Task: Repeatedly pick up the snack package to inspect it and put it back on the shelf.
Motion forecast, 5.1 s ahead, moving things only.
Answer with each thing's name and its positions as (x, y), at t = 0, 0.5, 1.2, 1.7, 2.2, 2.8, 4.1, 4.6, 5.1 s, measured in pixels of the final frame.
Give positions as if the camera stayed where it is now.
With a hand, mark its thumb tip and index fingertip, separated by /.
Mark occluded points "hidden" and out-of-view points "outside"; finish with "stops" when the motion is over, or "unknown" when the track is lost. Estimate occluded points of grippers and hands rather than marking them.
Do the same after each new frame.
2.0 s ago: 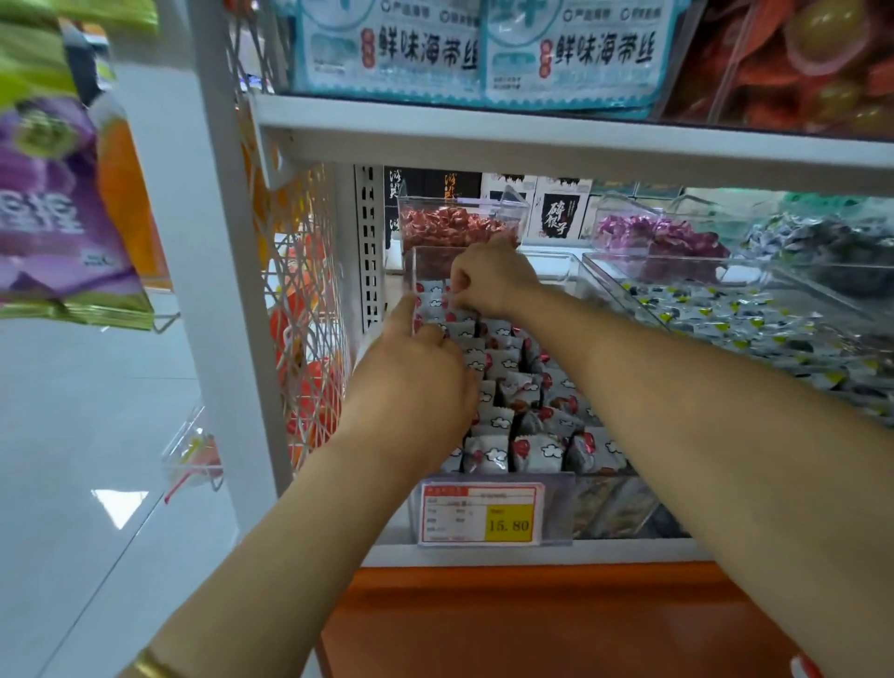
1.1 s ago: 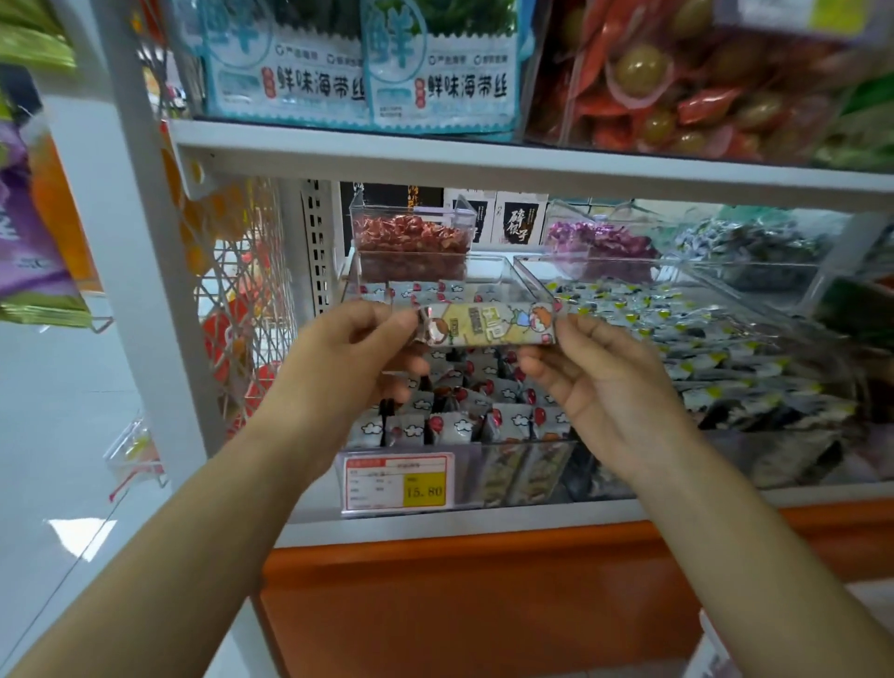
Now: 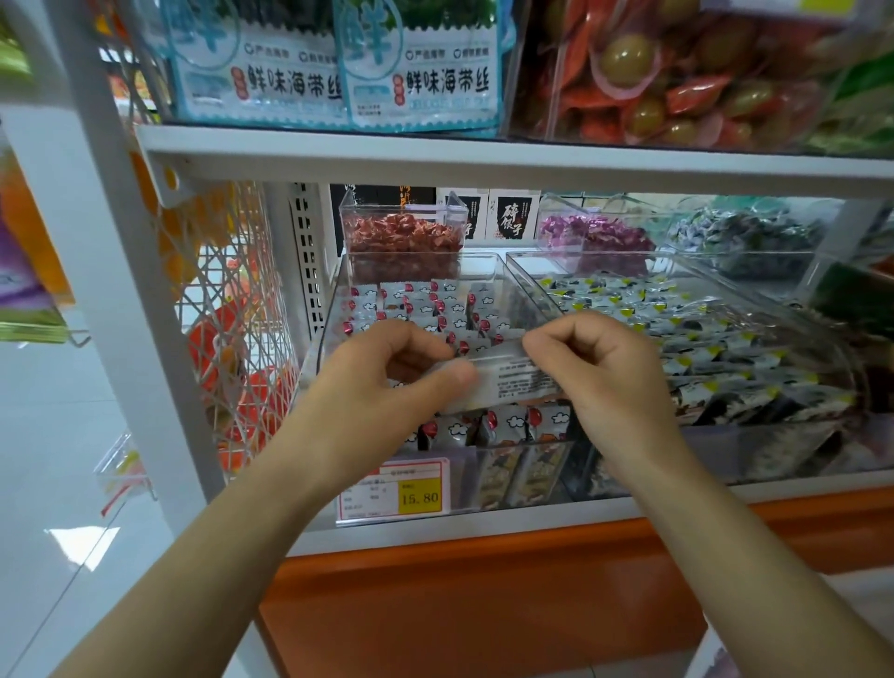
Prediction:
small cartoon-printed snack packet: (496, 377) (485, 376) (471, 334) (492, 275) (400, 278) (394, 300) hidden hidden hidden
small cartoon-printed snack packet: hidden hidden hidden hidden hidden hidden (491, 330) (480, 333) (504, 347)
left hand: (464, 362)/(459, 355) (457, 359)/(453, 359) (434, 328)/(436, 304) (449, 329)/(402, 311) (451, 329)/(407, 307) (407, 340)/(379, 300) (437, 323)/(439, 334) (402, 327)/(415, 325) (460, 367)/(469, 322)
right hand: (520, 336)/(517, 359) (514, 336)/(506, 346) (498, 341)/(503, 295) (501, 272)/(512, 238) (398, 267)/(401, 241) (403, 280)/(384, 281) (561, 313)/(549, 319) (553, 346)/(550, 317) (543, 336)/(547, 296)

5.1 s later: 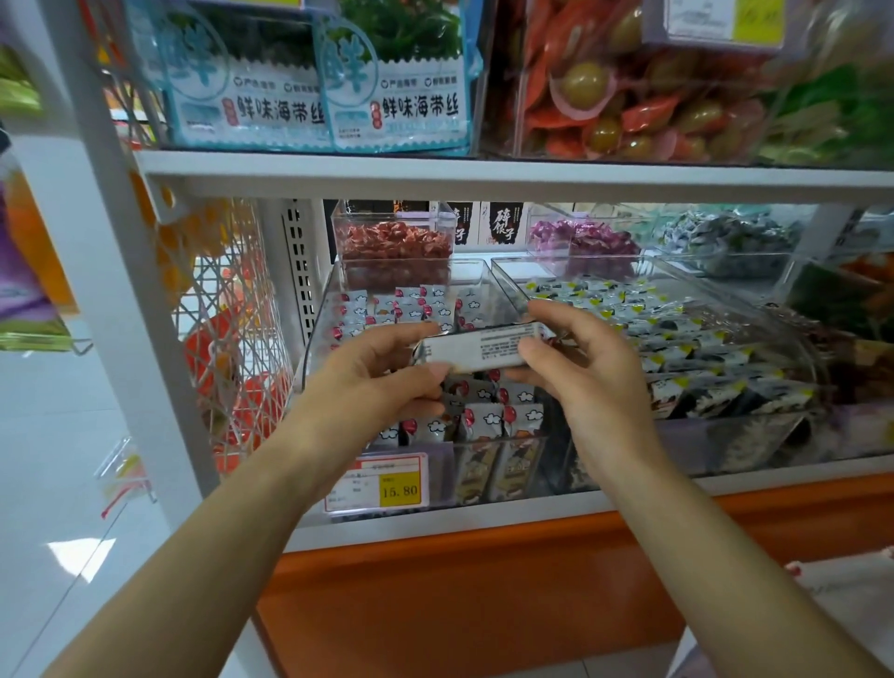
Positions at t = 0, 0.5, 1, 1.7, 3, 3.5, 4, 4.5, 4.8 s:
small cartoon-printed snack packet: (482, 348) (484, 363) (473, 387) (471, 372) (466, 291) (387, 276) hidden hidden hidden
left hand: (440, 367)/(449, 325) (449, 369)/(456, 317) (445, 352)/(434, 381) (426, 347)/(445, 339) (426, 306)/(390, 295) (431, 324)/(389, 309) (407, 353)/(368, 314) (405, 409)/(412, 350) (390, 411)/(395, 353)
right hand: (519, 337)/(522, 300) (517, 339)/(516, 345) (501, 348)/(500, 360) (512, 353)/(501, 367) (486, 276)/(502, 288) (383, 266)/(395, 247) (400, 261)/(386, 256) (411, 394)/(411, 384) (405, 399)/(415, 400)

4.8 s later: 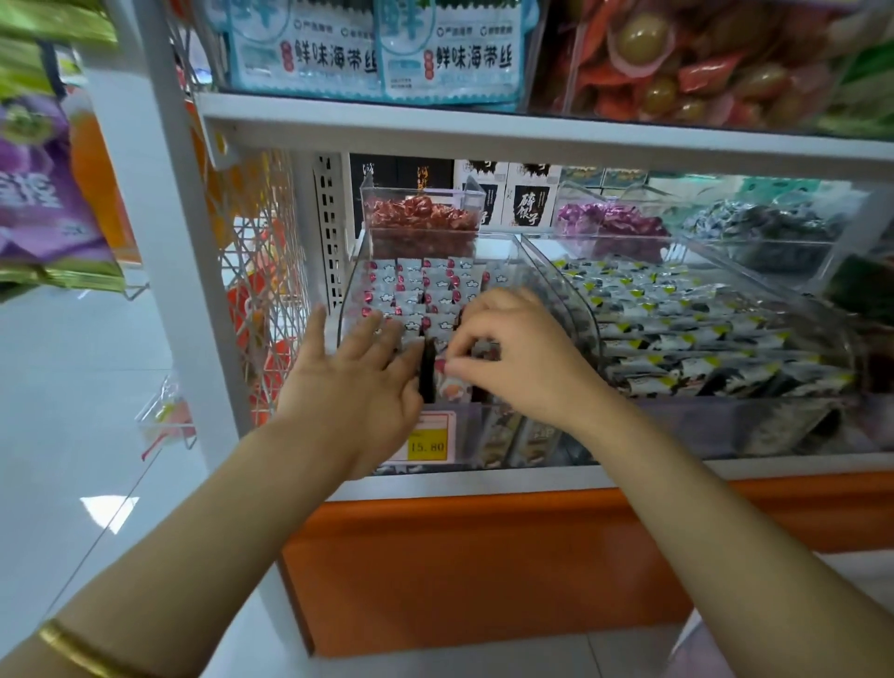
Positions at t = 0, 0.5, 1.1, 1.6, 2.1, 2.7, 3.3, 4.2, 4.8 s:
small cartoon-printed snack packet: (451, 382) (516, 305) (503, 297) (509, 311) (511, 339) (508, 307) (533, 308) (445, 388) (451, 385)
left hand: (421, 369)/(426, 316) (473, 305)/(472, 289) (430, 290)/(460, 286) (465, 313)/(472, 271) (477, 308)/(463, 330) (474, 315)/(474, 284) (456, 382)/(461, 371) (421, 323)/(429, 320) (430, 312)/(438, 302)
right hand: (436, 358)/(446, 360) (578, 273)/(568, 282) (572, 284)/(558, 284) (550, 296)/(539, 283) (539, 299)/(535, 311) (551, 292)/(535, 299) (555, 294)/(568, 277) (450, 368)/(439, 379) (469, 294)/(470, 306)

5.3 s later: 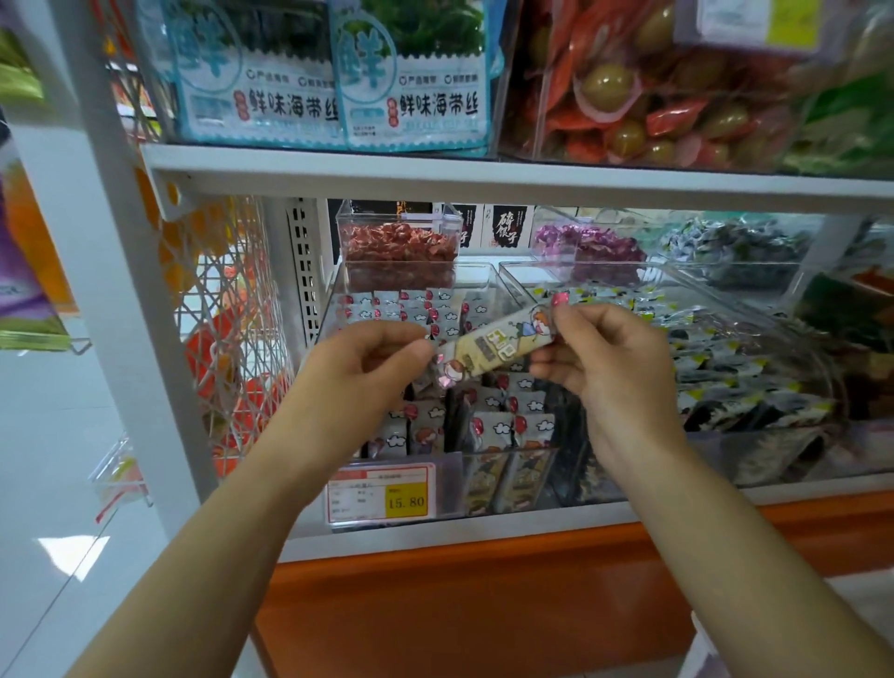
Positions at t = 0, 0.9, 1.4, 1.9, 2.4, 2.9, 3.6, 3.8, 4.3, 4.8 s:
small cartoon-printed snack packet: (496, 344) (472, 343) (488, 373) (472, 394) (483, 391) (510, 346) (426, 403) (428, 405) stops
small cartoon-printed snack packet: hidden hidden hidden hidden hidden hidden hidden hidden (430, 385) (465, 337)
left hand: (423, 337)/(434, 322) (424, 356)/(435, 328) (449, 372)/(453, 338) (433, 355)/(432, 391) (450, 375)/(458, 356) (428, 386)/(422, 366) (426, 422)/(419, 415) (419, 414)/(406, 392) (386, 383)/(395, 360) (413, 349)/(405, 309)
right hand: (558, 307)/(545, 322) (523, 348)/(525, 329) (523, 330)/(521, 362) (503, 348)/(498, 363) (516, 356)/(515, 379) (535, 328)/(534, 330) (416, 400)/(433, 423) (450, 367)/(418, 368) (417, 367)/(424, 361) (531, 306)/(527, 305)

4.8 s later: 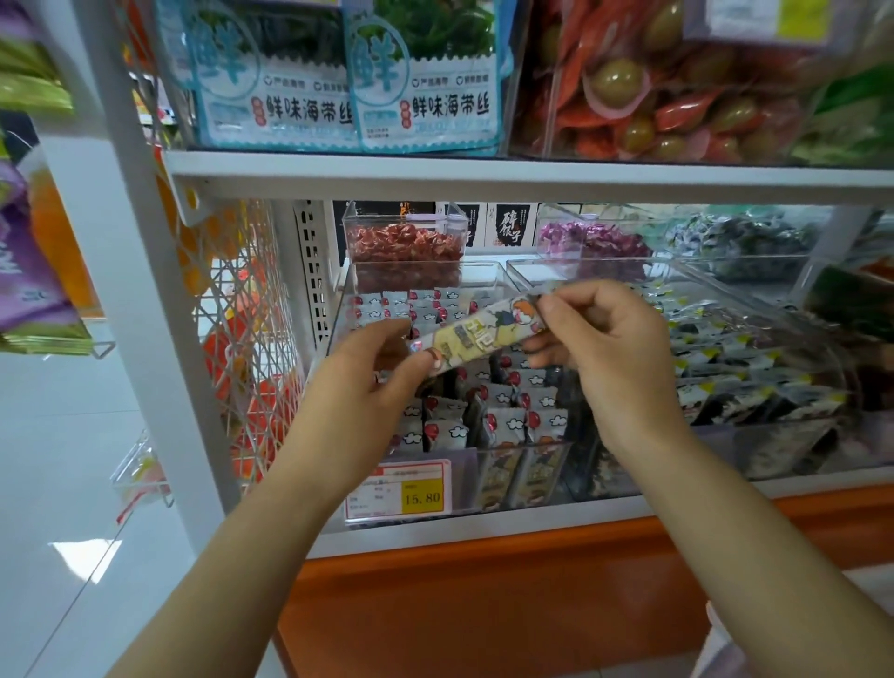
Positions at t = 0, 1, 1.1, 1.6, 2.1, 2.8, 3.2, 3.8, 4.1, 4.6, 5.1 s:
small cartoon-printed snack packet: (478, 334) (472, 332) (469, 332) (482, 352) (470, 366) (472, 395) (459, 401) (470, 353) (495, 334) (442, 380) (435, 387)
left hand: (427, 347)/(418, 308) (405, 363)/(409, 297) (402, 363)/(405, 299) (429, 352)/(429, 319) (431, 352)/(441, 319) (446, 359)/(444, 380) (425, 361)/(429, 391) (441, 365)/(434, 318) (445, 381)/(413, 311) (446, 409)/(438, 373) (405, 388)/(407, 359)
right hand: (543, 303)/(539, 301) (540, 337)/(531, 329) (536, 345)/(532, 326) (542, 333)/(531, 335) (507, 357)/(503, 337) (500, 355)/(512, 379) (493, 361)/(503, 380) (532, 331)/(507, 334) (524, 322)/(526, 303) (424, 370)/(425, 351) (432, 338)/(425, 338)

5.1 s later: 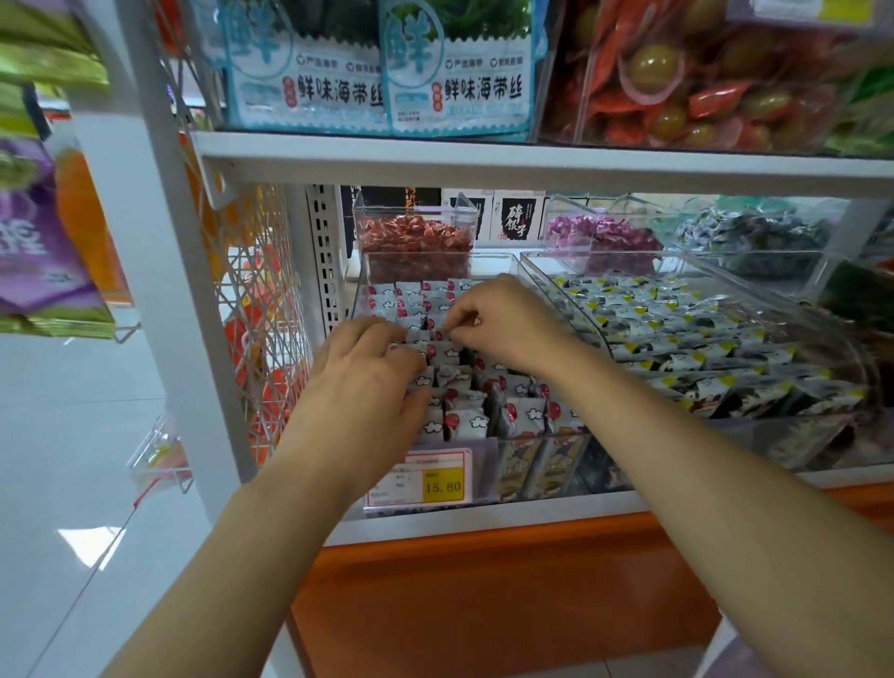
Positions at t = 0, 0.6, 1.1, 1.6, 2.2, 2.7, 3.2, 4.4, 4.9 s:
small cartoon-printed snack packet: (450, 347) (499, 314) (488, 326) (502, 327) (491, 349) (509, 368) (489, 401) (482, 362) (518, 296)
left hand: (425, 376)/(425, 348) (438, 341)/(421, 283) (406, 321)/(430, 342) (432, 346)/(447, 369) (453, 357)/(448, 311) (483, 384)/(485, 338) (471, 367)/(452, 392) (438, 340)/(458, 339) (476, 356)/(471, 319)
right hand: (448, 328)/(441, 328) (552, 278)/(555, 279) (556, 342)/(546, 314) (567, 331)/(558, 312) (542, 335)/(546, 342) (544, 327)/(550, 365) (514, 353)/(522, 379) (529, 360)/(509, 344) (530, 286)/(545, 264)

